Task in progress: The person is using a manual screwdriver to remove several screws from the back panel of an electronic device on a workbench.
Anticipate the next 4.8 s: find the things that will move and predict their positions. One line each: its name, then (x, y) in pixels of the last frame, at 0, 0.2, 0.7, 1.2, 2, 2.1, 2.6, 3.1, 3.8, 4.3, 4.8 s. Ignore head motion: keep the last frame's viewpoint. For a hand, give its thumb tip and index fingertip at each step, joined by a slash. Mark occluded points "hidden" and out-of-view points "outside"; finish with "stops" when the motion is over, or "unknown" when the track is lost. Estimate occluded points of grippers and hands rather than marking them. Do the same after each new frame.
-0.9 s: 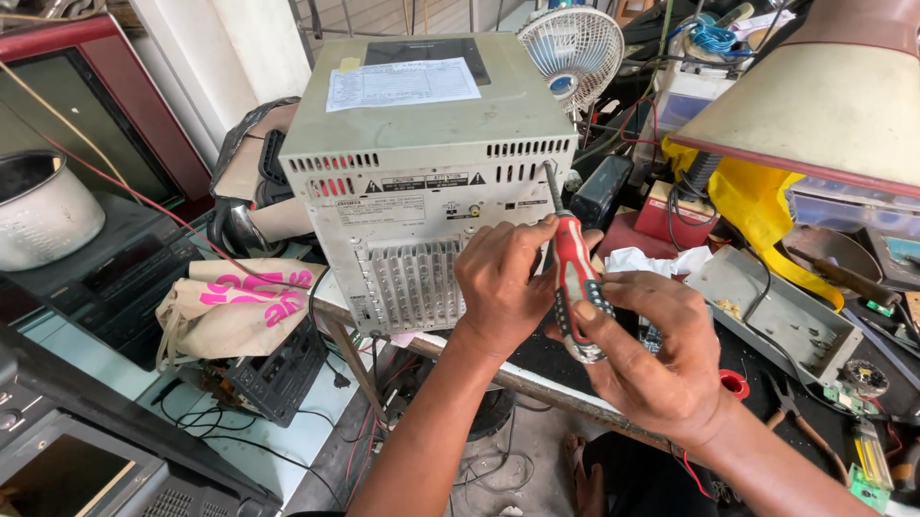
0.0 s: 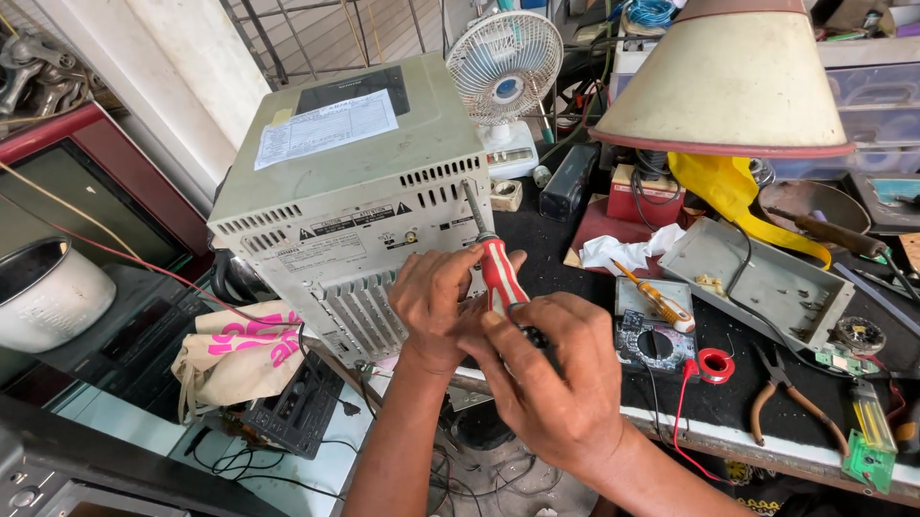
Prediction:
screwdriver with red, white and black flag-pattern handle: (499, 273) (497, 267) (502, 275) (522, 264) (553, 299) (550, 306) (555, 304) stops
left hand: (517, 256)/(481, 251) (495, 271)/(487, 230) (516, 247)/(484, 226) (460, 206)/(454, 191) (455, 192)/(464, 185) (449, 194)/(462, 188) (444, 196)/(440, 194) (433, 197)/(430, 205) (445, 181)/(429, 206) (464, 193)/(432, 213) (426, 200)/(430, 211)
right hand: (470, 345)/(493, 315) (503, 354)/(473, 333) (500, 338)/(480, 322) (538, 329)/(521, 319) (561, 339)/(549, 325) (550, 338)/(544, 328) (542, 341)/(547, 338) (544, 343)/(549, 341) stops

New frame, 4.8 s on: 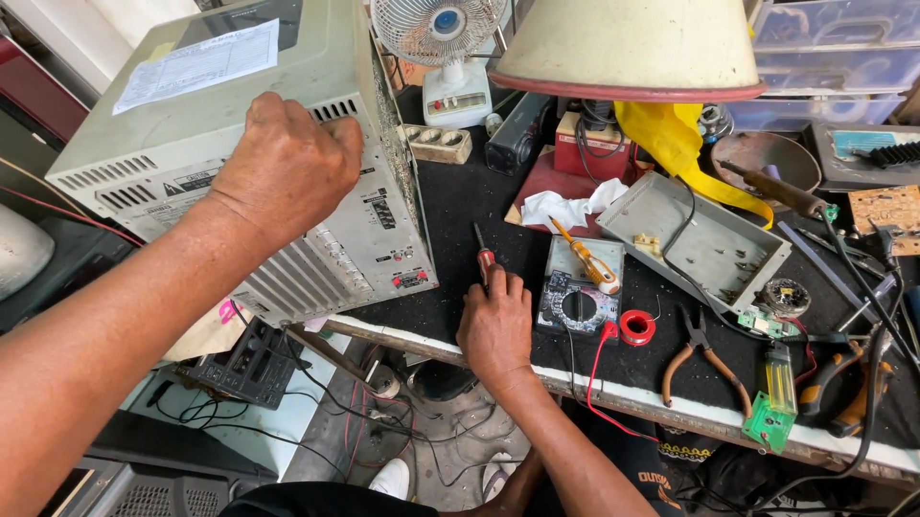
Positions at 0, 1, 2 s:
left hand: (303, 142)/(309, 155) (713, 247)/(709, 241) (243, 160)/(204, 78)
right hand: (469, 302)/(477, 298) (483, 341)/(466, 298) (381, 211)/(387, 188)

